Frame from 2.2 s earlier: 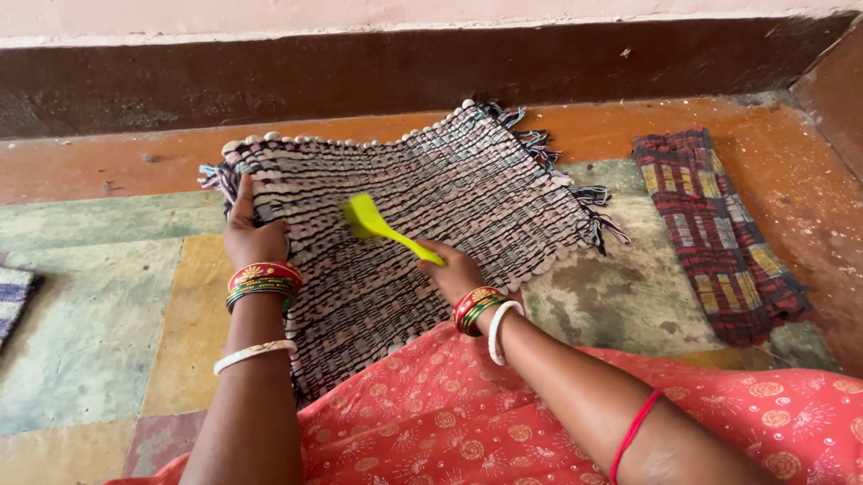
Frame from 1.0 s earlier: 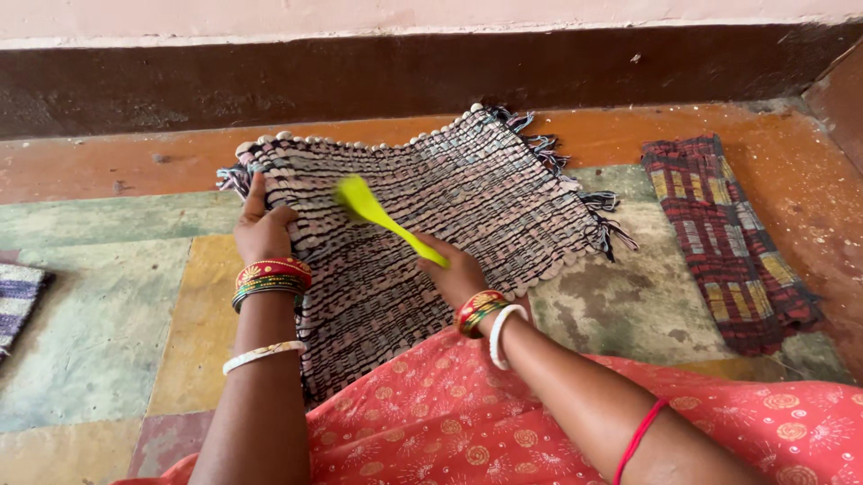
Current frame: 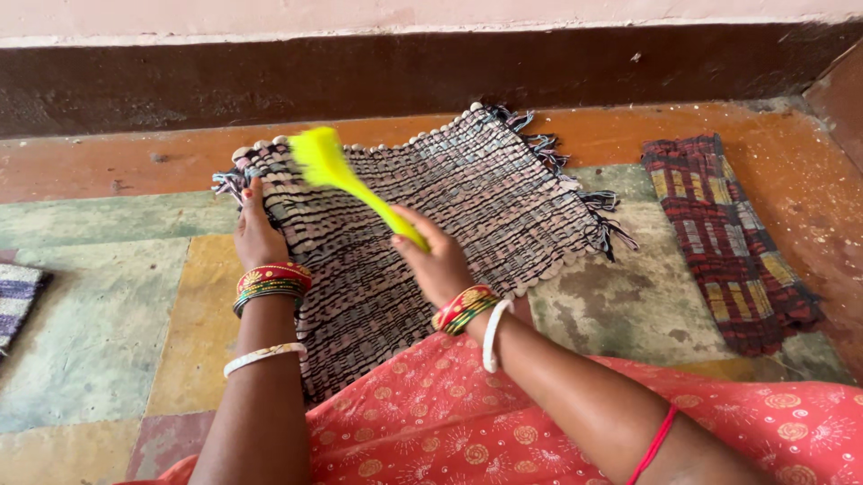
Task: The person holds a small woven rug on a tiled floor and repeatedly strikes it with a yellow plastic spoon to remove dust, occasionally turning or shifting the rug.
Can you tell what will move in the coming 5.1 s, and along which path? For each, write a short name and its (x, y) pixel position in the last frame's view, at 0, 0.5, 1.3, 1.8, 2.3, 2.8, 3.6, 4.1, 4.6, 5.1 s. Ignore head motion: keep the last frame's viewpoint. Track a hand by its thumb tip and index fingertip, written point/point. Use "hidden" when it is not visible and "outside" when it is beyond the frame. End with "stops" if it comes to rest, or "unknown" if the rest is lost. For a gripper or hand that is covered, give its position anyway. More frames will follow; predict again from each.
yellow-green plastic brush: (356, 186) (417, 235) (390, 241) (351, 234) (405, 251) (395, 265) (378, 215) (428, 243) (440, 253) (417, 242)
woven pastel and black fringed rug: (413, 236) (414, 239) (420, 242) (396, 240) (416, 235) (412, 235) (415, 231) (383, 228) (409, 246) (408, 227)
left hand: (245, 191)/(261, 179) (245, 196)/(256, 184) (300, 259)/(276, 224) (294, 295)/(260, 245) (289, 257)/(285, 218) (317, 256)/(291, 237) (302, 248)/(284, 210) (229, 256)/(216, 211) (352, 278)/(332, 240) (375, 267)/(347, 231)
right hand: (397, 243)/(396, 221) (437, 264)/(440, 245) (423, 276)/(423, 257) (383, 273)/(382, 247) (426, 278)/(425, 261) (423, 291)/(416, 274) (413, 258)/(414, 238) (454, 275)/(446, 252) (468, 282)/(459, 261) (448, 273)/(441, 251)

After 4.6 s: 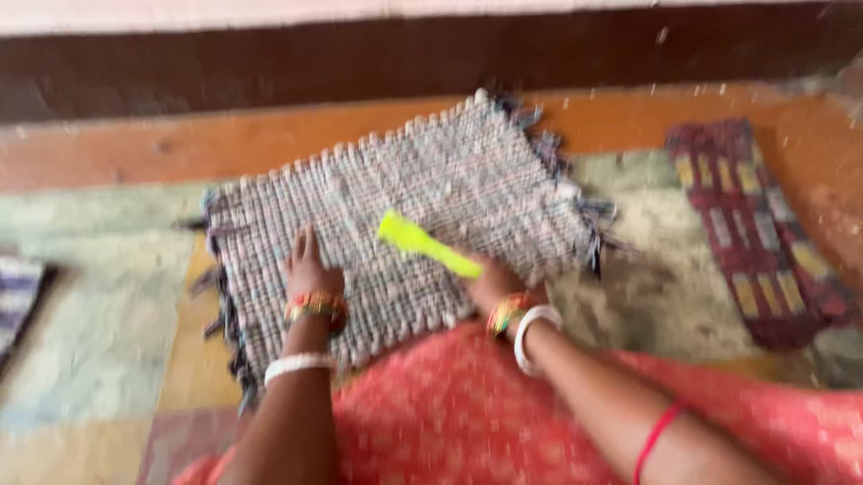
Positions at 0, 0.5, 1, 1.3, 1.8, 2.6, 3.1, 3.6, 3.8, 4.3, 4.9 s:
yellow-green plastic brush: (427, 244) (400, 231) (515, 177) (413, 230) (479, 189) (477, 197) (543, 184) (514, 188) (498, 194) (587, 152) (559, 157)
woven pastel and black fringed rug: (394, 234) (395, 209) stops
left hand: (331, 270)/(307, 227) (357, 256)/(325, 216) (367, 270)/(334, 236) (373, 278)/(339, 240) (385, 281)/(360, 244) (429, 262)/(406, 228) (437, 275)/(417, 228) (391, 286)/(361, 254) (422, 254)/(390, 232) (448, 242)/(414, 218) (436, 210)/(397, 180)
right hand: (458, 277)/(448, 252) (435, 267)/(427, 242) (518, 206)/(527, 185) (449, 265)/(442, 240) (491, 224)/(499, 202) (503, 235)/(509, 211) (544, 222)/(556, 202) (528, 225)/(526, 201) (525, 231)/(517, 201) (585, 187)/(596, 165) (564, 196)/(572, 175)

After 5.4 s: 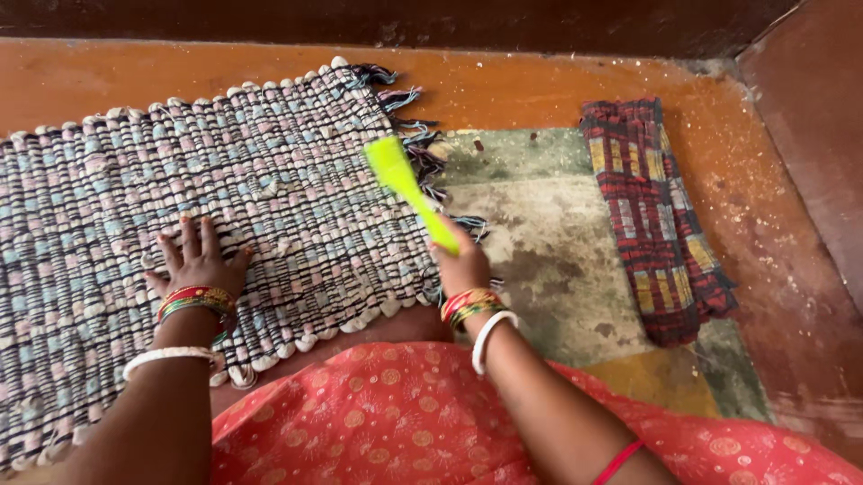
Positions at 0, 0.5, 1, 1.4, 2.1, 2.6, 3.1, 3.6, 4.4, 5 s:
yellow-green plastic brush: (411, 193) (347, 218) (333, 232) (441, 203) (448, 215) (393, 210) (367, 252) (358, 272) (412, 267) (378, 248)
left hand: (250, 248)/(207, 217) (252, 255)/(203, 226) (255, 261)/(206, 230) (262, 265)/(211, 235) (279, 269)/(224, 236) (287, 290)/(229, 243) (280, 283)/(229, 242) (279, 297)/(236, 251) (290, 301)/(238, 251) (291, 311)/(219, 252)
right hand: (431, 244)/(441, 219) (376, 268)/(382, 238) (364, 268)/(374, 232) (451, 250)/(465, 227) (461, 264)/(474, 245) (406, 261)/(415, 230) (393, 307)/(397, 281) (384, 315)/(392, 276) (433, 322)/(443, 292) (400, 302)/(410, 274)

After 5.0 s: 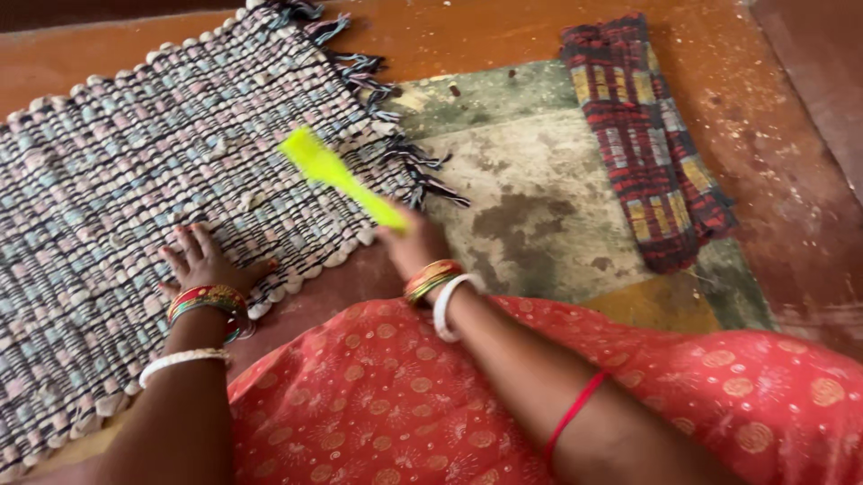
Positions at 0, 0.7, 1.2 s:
yellow-green plastic brush: (341, 179) (367, 151) (314, 165)
left hand: (278, 264)/(192, 223) (280, 263)/(197, 224) (283, 246)/(212, 217)
right hand: (376, 228)/(380, 199) (391, 199)/(401, 173) (353, 213)/(360, 182)

